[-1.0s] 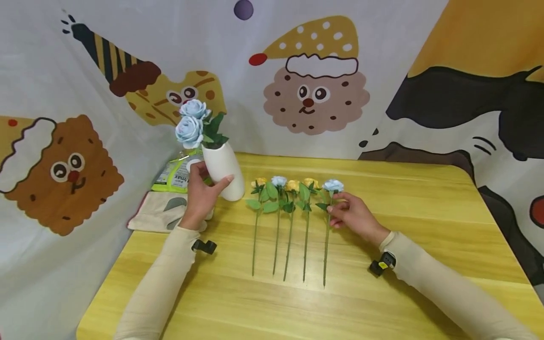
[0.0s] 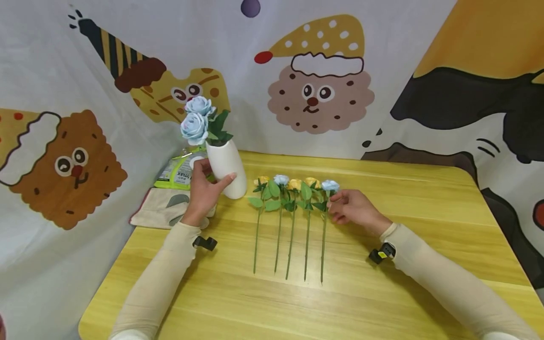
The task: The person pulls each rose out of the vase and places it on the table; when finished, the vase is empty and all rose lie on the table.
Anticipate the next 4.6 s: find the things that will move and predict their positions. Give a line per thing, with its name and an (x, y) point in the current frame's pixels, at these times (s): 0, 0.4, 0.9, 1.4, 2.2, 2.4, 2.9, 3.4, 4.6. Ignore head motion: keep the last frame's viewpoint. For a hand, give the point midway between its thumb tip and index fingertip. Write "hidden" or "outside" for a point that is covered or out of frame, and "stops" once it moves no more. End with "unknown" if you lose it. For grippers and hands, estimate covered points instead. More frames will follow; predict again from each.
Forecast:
light blue rose: (195, 128) (195, 128) (195, 128) (195, 128) (188, 128) (193, 131) (220, 118) (269, 112) (336, 101)
right hand: (331, 205) (319, 200) (283, 195) (244, 177) (205, 143) (207, 143) (220, 131) (249, 123) (300, 109)

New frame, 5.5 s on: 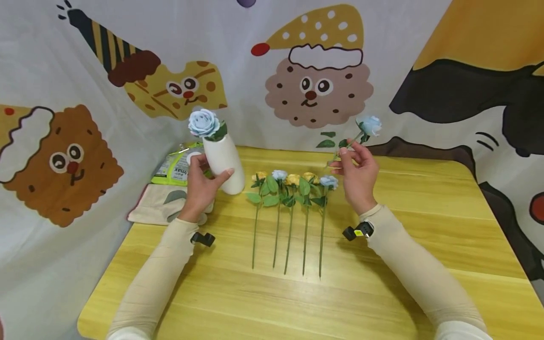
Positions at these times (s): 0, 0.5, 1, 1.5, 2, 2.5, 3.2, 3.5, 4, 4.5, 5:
light blue rose: (368, 127) (364, 151) (357, 170) (347, 180) stops
right hand: (347, 143) (355, 170) (355, 189) (347, 200) (347, 201) (345, 194) (315, 181) (300, 172) (261, 162) (221, 144) (213, 141)

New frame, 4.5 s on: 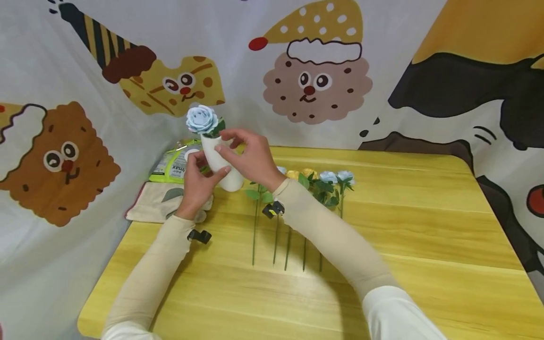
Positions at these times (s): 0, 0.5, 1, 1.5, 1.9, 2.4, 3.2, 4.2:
light blue rose: (201, 120) (204, 121) (237, 100) (293, 92) (338, 116) (364, 120) (365, 150) (363, 179)
right hand: (219, 141) (211, 138) (230, 115) (268, 105) (310, 119) (343, 133) (365, 169) (367, 196)

